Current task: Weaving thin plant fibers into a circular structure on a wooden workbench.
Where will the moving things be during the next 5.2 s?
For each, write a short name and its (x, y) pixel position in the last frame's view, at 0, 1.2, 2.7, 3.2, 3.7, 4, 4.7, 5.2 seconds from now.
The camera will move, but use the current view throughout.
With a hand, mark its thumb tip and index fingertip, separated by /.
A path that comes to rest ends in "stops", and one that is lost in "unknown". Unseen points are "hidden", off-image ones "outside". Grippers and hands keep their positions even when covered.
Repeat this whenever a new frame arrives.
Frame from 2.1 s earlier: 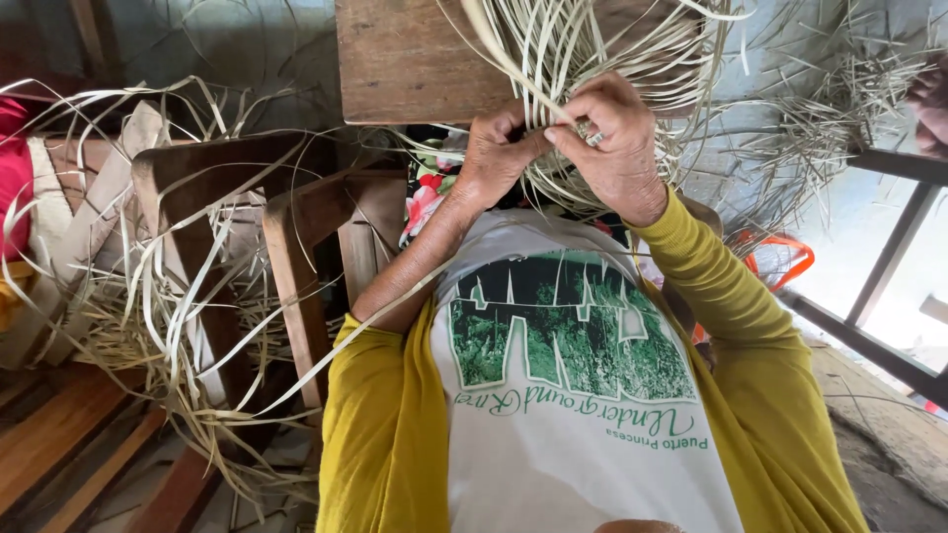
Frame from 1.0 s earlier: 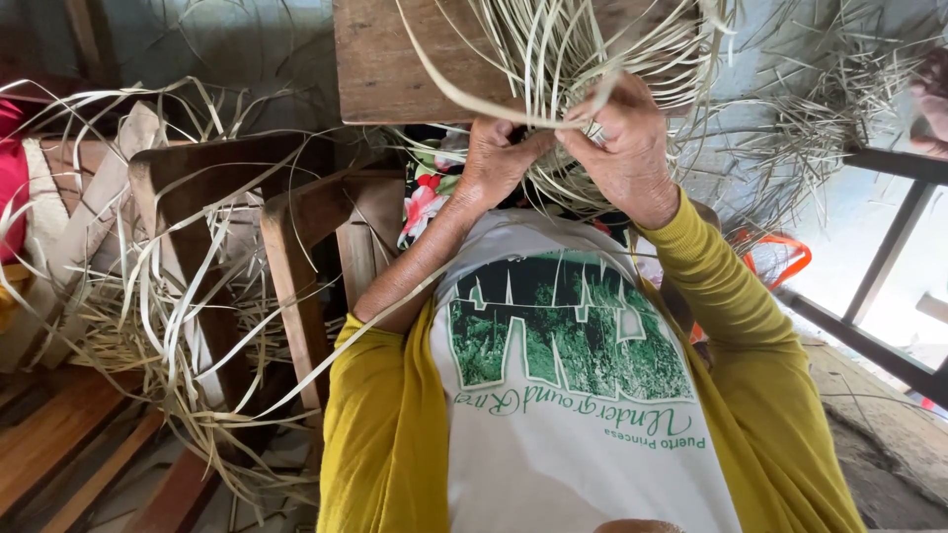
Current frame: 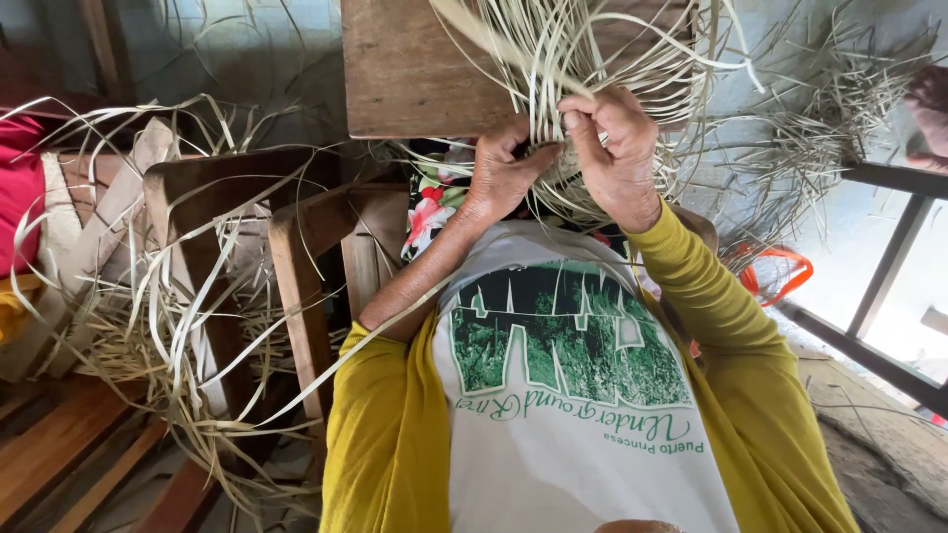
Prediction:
round woven plant-fiber piece with loose strands: (578, 118) (574, 125) (576, 123) (578, 122) (567, 127) stops
left hand: (563, 143)/(562, 127) (552, 148)/(551, 144) (539, 132)/(531, 144) (525, 147)/(508, 129) (520, 149)/(522, 144) (512, 152)/(500, 166) (510, 151)/(506, 159) (519, 147)/(512, 161)
right hand: (563, 110)/(559, 105) (559, 84)/(566, 87) (573, 149)/(591, 172) (547, 169)/(572, 196) (534, 168)/(572, 197) (532, 169)/(566, 200) (559, 175)/(574, 183) (526, 159)/(538, 132)

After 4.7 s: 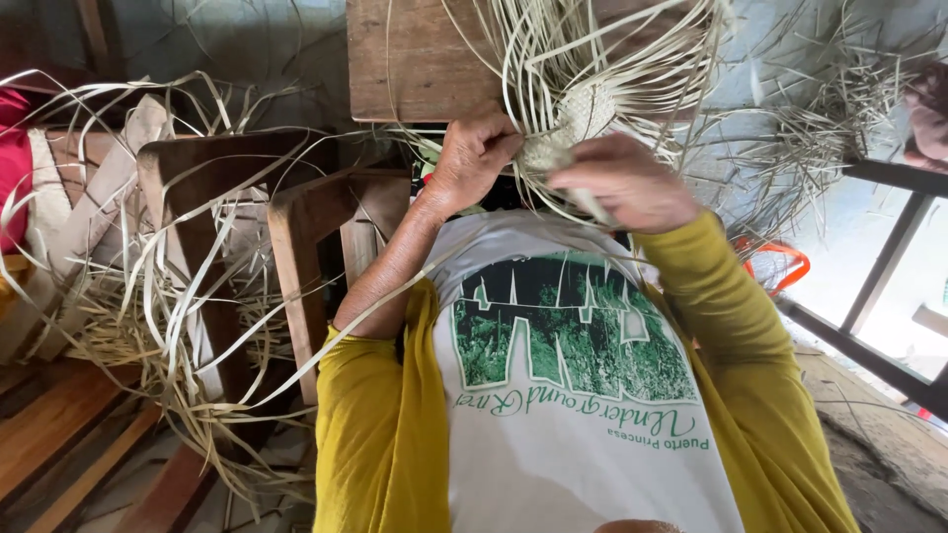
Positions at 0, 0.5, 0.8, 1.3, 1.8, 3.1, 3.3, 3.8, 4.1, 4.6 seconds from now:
round woven plant-fiber piece with loose strands: (575, 118) (572, 114) (569, 109) (580, 104) (591, 105) (578, 117) (575, 115) (575, 114) (577, 119) (572, 113)
left hand: (518, 136)/(514, 145) (528, 132)/(520, 147) (529, 130)/(520, 143) (526, 135)/(517, 145) (539, 123)/(542, 133) (541, 123)/(539, 133) (541, 127)/(535, 141) (547, 118)/(523, 143) (538, 127)/(528, 144) (533, 128)/(545, 133)
right hand: (569, 162)/(584, 171) (535, 146)/(548, 117) (529, 128)/(546, 122) (530, 121)/(541, 121) (539, 108)/(547, 109) (540, 148)/(541, 139) (553, 130)/(545, 127) (535, 119)/(542, 119) (545, 127)/(552, 118) (550, 97)/(549, 86)

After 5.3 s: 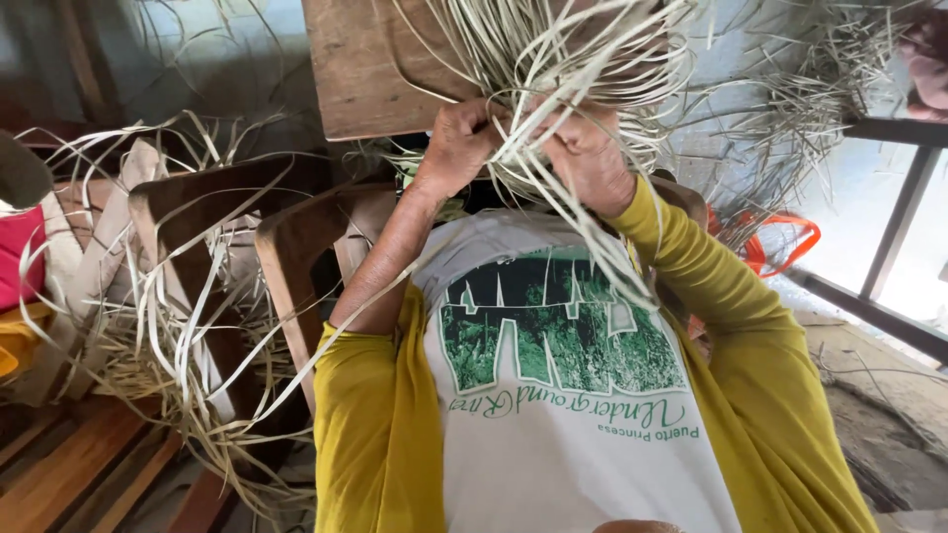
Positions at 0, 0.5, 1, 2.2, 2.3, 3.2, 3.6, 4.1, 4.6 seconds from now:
round woven plant-fiber piece with loose strands: (545, 113) (535, 110) (532, 113) (497, 73) (499, 79) (510, 61) (517, 71) (524, 63) (536, 43)
left hand: (509, 125)/(518, 132) (513, 118)/(515, 134) (504, 122)/(513, 119) (447, 96)/(443, 126) (455, 100)/(459, 119) (475, 91)/(468, 83) outside (464, 116)/(462, 99) (469, 166)/(474, 173)
right hand: (528, 119)/(521, 125) (524, 97)/(519, 108) (519, 126)/(529, 133) (914, 25)/(866, 32) unknown

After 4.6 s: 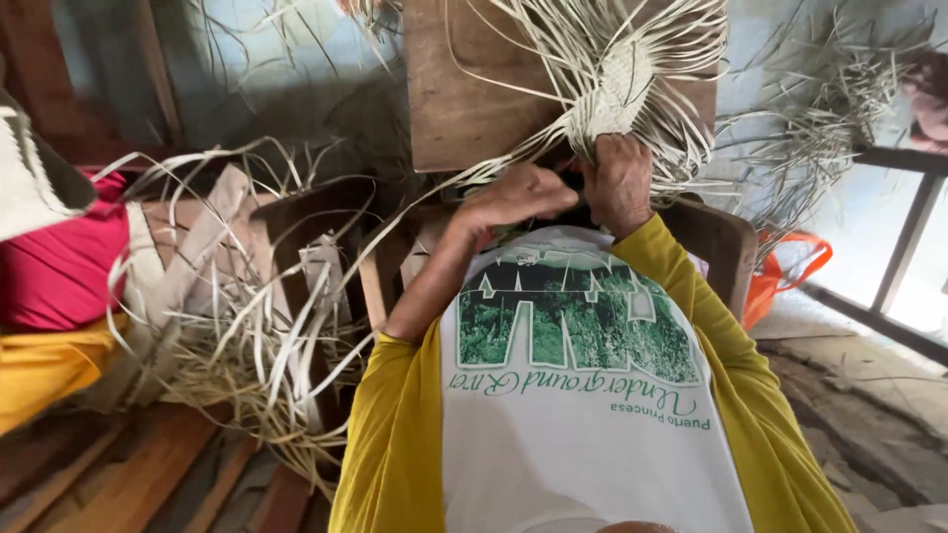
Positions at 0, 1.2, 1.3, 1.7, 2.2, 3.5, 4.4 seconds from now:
round woven plant-fiber piece with loose strands: (613, 92) (592, 112) (589, 111) (601, 104) (597, 110) (603, 120) (609, 121)
left hand: (579, 198)/(569, 202) (529, 13)/(492, 22) (502, 41)/(488, 56) (581, 135)/(568, 149) (579, 137)/(563, 136) (586, 135)/(573, 132) (599, 140)/(574, 147)
right hand: (581, 167)/(599, 159) (586, 172)/(582, 172) (589, 169)/(579, 169) (581, 161)/(589, 165) (573, 191)/(597, 176) (567, 113)/(571, 128) (592, 92)/(606, 97)

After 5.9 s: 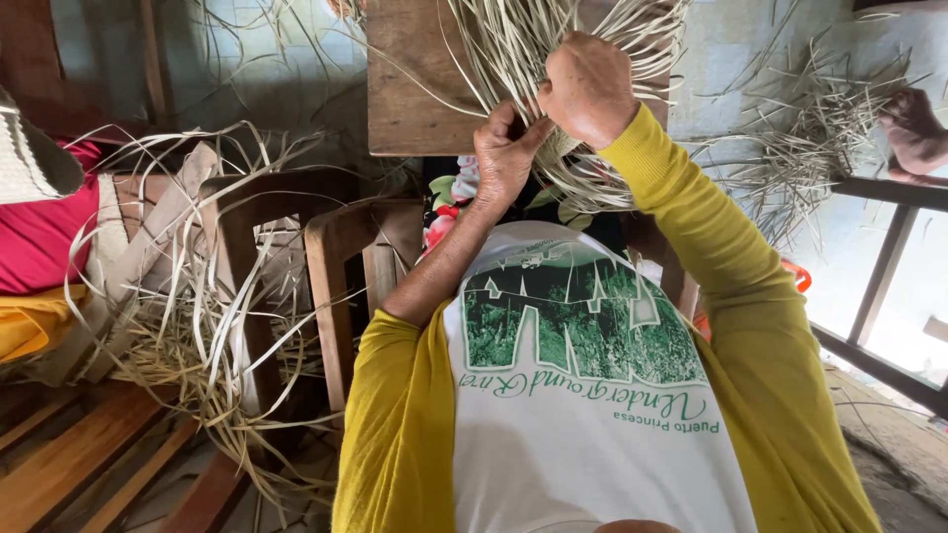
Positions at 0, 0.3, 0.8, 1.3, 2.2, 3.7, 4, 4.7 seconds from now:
left hand: (551, 118)/(527, 133) (540, 116)/(529, 136) (519, 102)/(524, 123) (525, 121)/(526, 107) (509, 122)/(503, 137) (527, 124)/(532, 130) stops
right hand: (551, 77)/(565, 92) (501, 119)/(511, 140) (545, 148)/(568, 154) (534, 143)/(557, 168) (530, 145)/(551, 171) (523, 119)/(528, 112) (519, 109)/(523, 103) (531, 128)/(538, 125)

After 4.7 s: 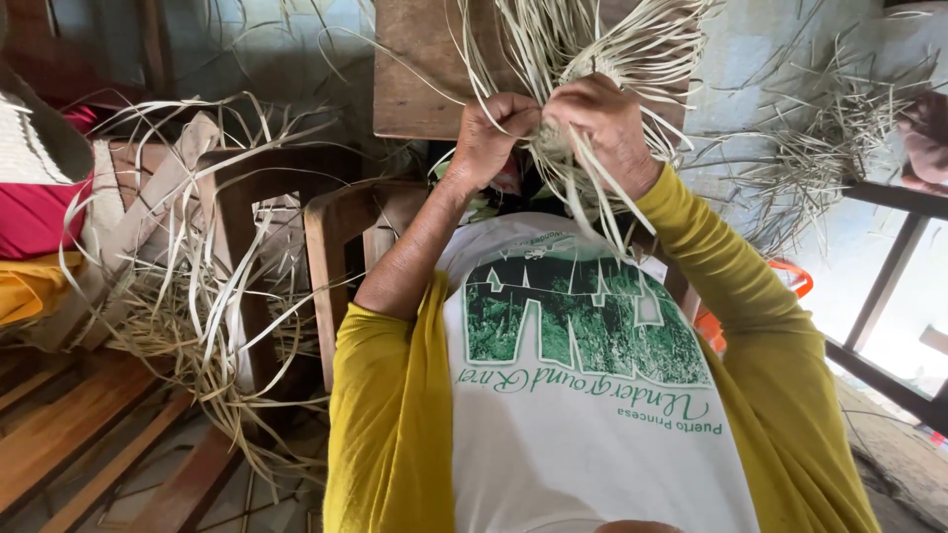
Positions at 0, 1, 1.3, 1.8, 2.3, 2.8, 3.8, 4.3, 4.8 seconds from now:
left hand: (540, 113)/(542, 120) (539, 114)/(536, 126) (542, 102)/(536, 126) (546, 112)/(537, 123) (542, 105)/(537, 123) (543, 124)/(536, 127) (542, 98)/(535, 122) (533, 100)/(523, 98) (530, 115)/(534, 78)
right hand: (540, 115)/(548, 113) (531, 89)/(531, 91) (543, 99)/(546, 107) (546, 82)/(543, 93) (539, 121)/(552, 123) (561, 87)/(559, 98) (547, 105)/(553, 113) (661, 128)/(701, 92) (511, 216)/(561, 139)

